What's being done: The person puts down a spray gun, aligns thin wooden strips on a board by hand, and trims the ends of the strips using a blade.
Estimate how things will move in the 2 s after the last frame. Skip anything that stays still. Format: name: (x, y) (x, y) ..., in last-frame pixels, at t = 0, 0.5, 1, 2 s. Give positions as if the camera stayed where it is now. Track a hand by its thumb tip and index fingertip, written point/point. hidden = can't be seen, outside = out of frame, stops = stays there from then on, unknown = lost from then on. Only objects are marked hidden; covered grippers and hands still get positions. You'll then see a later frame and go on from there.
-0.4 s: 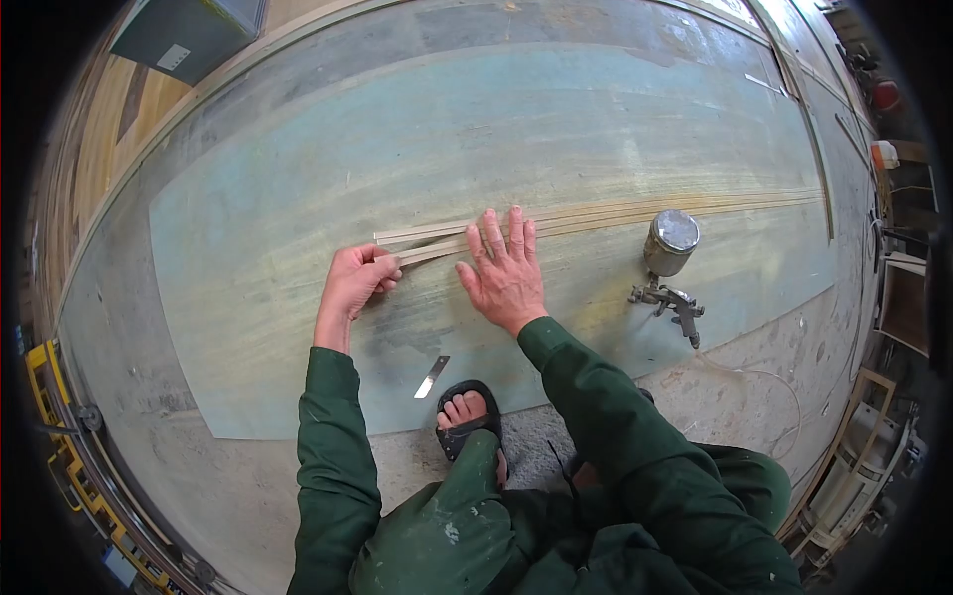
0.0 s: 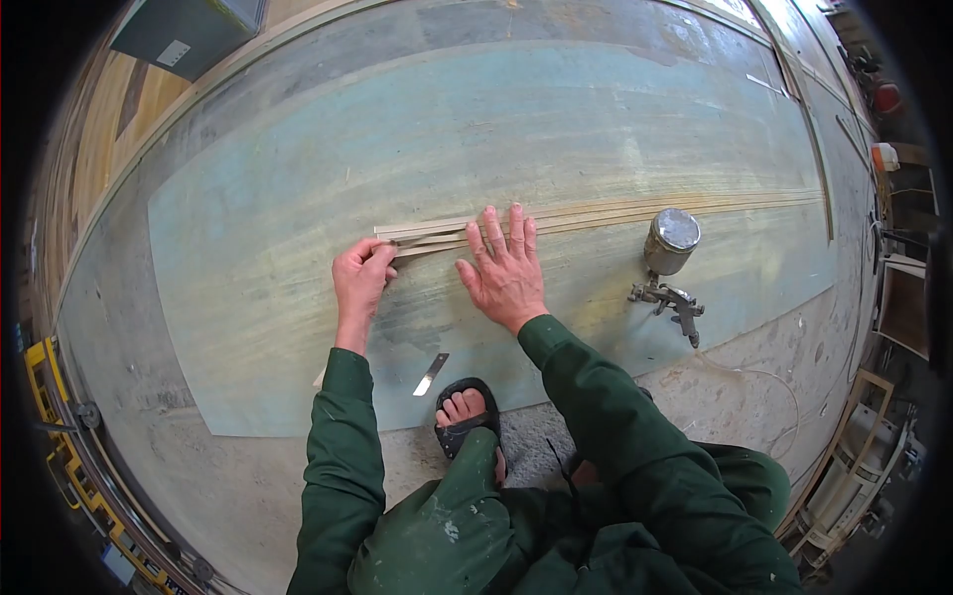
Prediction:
left hand: (391, 246)/(394, 246) (392, 248)/(392, 247) (389, 249)/(389, 248) (420, 389)/(408, 381)

